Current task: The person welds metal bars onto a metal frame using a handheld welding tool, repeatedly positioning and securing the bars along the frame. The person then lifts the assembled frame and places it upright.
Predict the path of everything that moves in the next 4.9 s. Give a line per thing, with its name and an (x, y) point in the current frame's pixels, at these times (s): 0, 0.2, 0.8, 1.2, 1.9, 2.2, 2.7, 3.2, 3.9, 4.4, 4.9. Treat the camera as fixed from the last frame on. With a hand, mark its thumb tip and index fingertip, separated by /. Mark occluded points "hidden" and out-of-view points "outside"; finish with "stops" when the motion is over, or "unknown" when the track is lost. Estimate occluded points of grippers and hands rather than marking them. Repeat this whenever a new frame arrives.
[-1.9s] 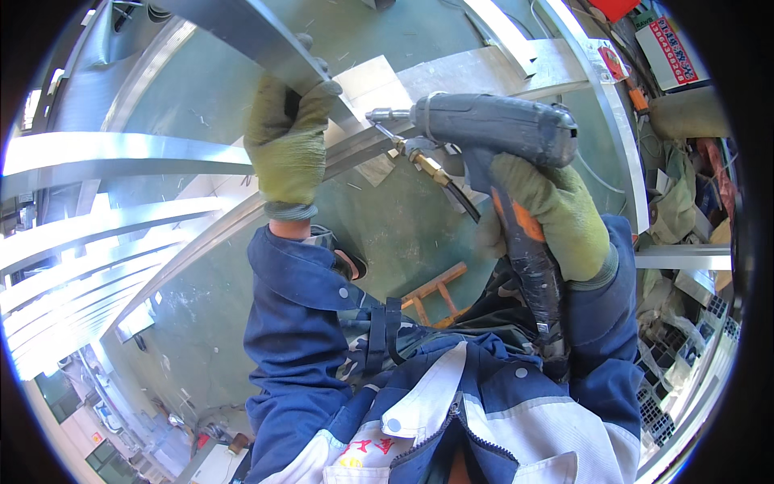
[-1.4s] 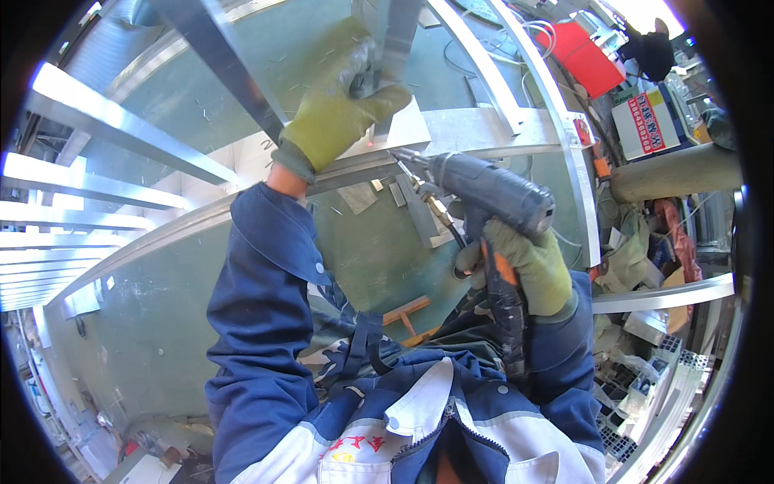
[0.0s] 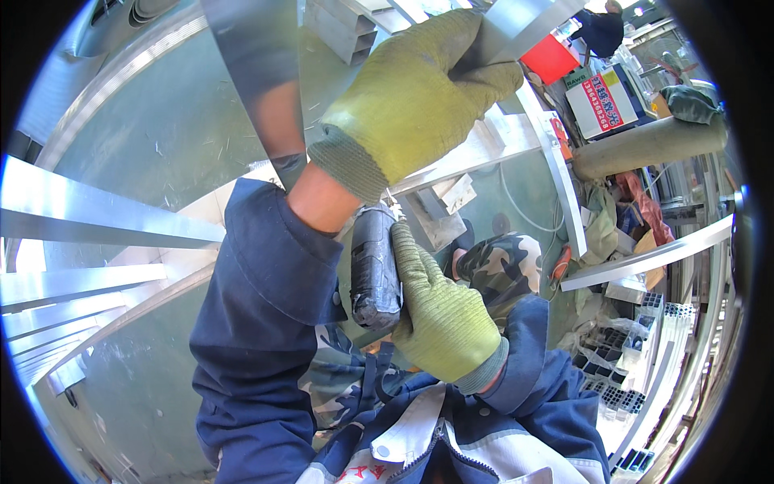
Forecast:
handheld welding gun: (374, 266) (370, 268) (365, 267) (373, 267) (377, 274) (393, 280) (516, 278) (542, 253) (487, 216) (460, 220) (459, 235)
left hand: (514, 83)/(493, 59) (511, 82)/(504, 71) (505, 86)/(492, 79) (510, 84)/(486, 77) (509, 79)/(493, 71) (502, 74)/(486, 63) (476, 66)/(454, 54) (402, 118)/(336, 54) (517, 458)/(531, 419) (550, 355)/(540, 328) (463, 328)/(455, 307)
right hand: (387, 309)/(406, 225) (383, 306)/(400, 227) (387, 307)/(403, 228) (387, 310)/(408, 230) (383, 323)/(409, 235) (409, 324)/(424, 241) (516, 315)/(533, 256) (531, 276)/(547, 243) (483, 224)/(486, 221) (461, 230)/(463, 225) (455, 225)/(461, 221)

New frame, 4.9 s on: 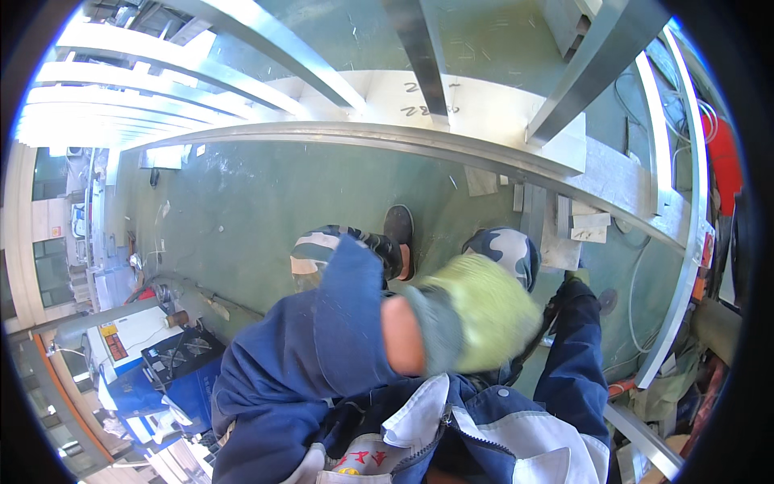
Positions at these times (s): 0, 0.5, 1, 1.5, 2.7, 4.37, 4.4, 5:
metal railing frame with bars: (133, 103) (133, 103) (133, 103) (133, 103) (133, 103) (177, 85) (177, 80) (167, 34)
left hand: (498, 339)/(509, 317) (354, 273)/(357, 248) (307, 250)/(307, 230) (356, 260)/(349, 235) (201, 298)/(213, 297) (158, 128)/(161, 129) (157, 128)/(160, 129) (146, 73)/(150, 80)
right hand: (572, 269)/(579, 270) (552, 276)/(561, 271) (570, 249)/(577, 236) (458, 237)/(453, 215) (206, 109)/(241, 63) (250, 97)/(275, 92) (250, 97)/(274, 91) outside

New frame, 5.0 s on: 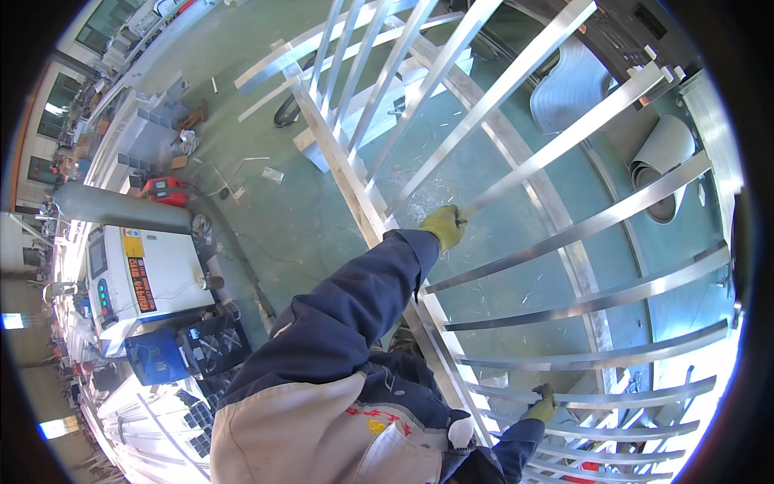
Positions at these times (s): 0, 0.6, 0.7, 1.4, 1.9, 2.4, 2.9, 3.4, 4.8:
metal railing frame with bars: (520, 317) (512, 307) (516, 303) (505, 295) (484, 291) (475, 298) (467, 294) (478, 297) (514, 234)
left hand: (466, 223)/(456, 218) (475, 219)/(469, 214) (474, 215)/(471, 210) (469, 214)/(463, 210) (462, 215)/(452, 212) (459, 221)/(448, 215) (450, 218)/(438, 215) (449, 226)/(441, 220) (273, 220)/(276, 221)
right hand: (545, 386)/(545, 390) (543, 362)/(546, 363) (545, 359)/(546, 360) (538, 349)/(537, 348) (529, 340)/(525, 342) (521, 340)/(517, 345) (520, 336)/(516, 342) (524, 336)/(520, 342) (359, 206)/(377, 201)

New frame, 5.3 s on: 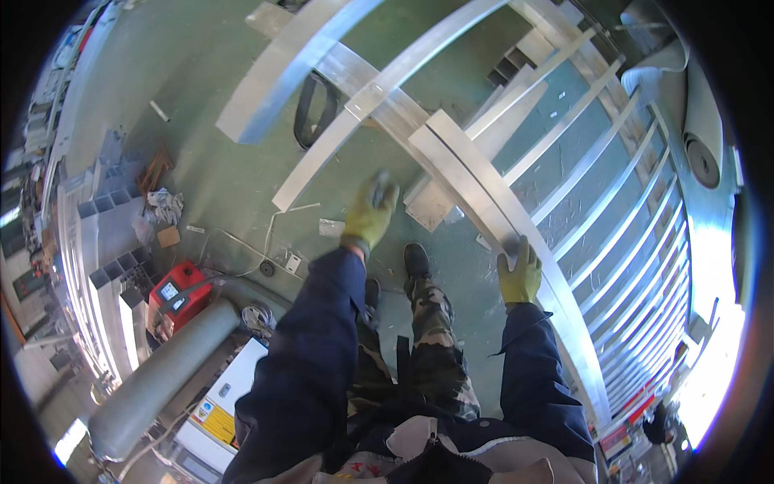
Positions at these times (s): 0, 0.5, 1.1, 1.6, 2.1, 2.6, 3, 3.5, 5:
long rectangular metal beam: (560, 315) (559, 311) (541, 287) stops
brass-colored square ruler: (386, 165) (386, 165) (386, 165) (371, 152) (363, 145) (358, 141) (351, 146) (349, 143) (382, 136)
left hand: (392, 190)/(381, 177) (428, 143)/(425, 130) (408, 120)/(410, 118) (417, 125)/(416, 115) (424, 109)/(417, 118) (407, 92)/(410, 103) (399, 80)/(403, 85) (401, 77)/(404, 79) (408, 128)/(417, 118)
right hand: (504, 259)/(525, 236) (514, 259)/(530, 245) (491, 249)/(504, 244) (369, 171)/(373, 161) (391, 142)/(396, 138) (367, 140)/(370, 138) (364, 158)/(368, 157) (339, 166)/(344, 162) (377, 138)/(389, 133)

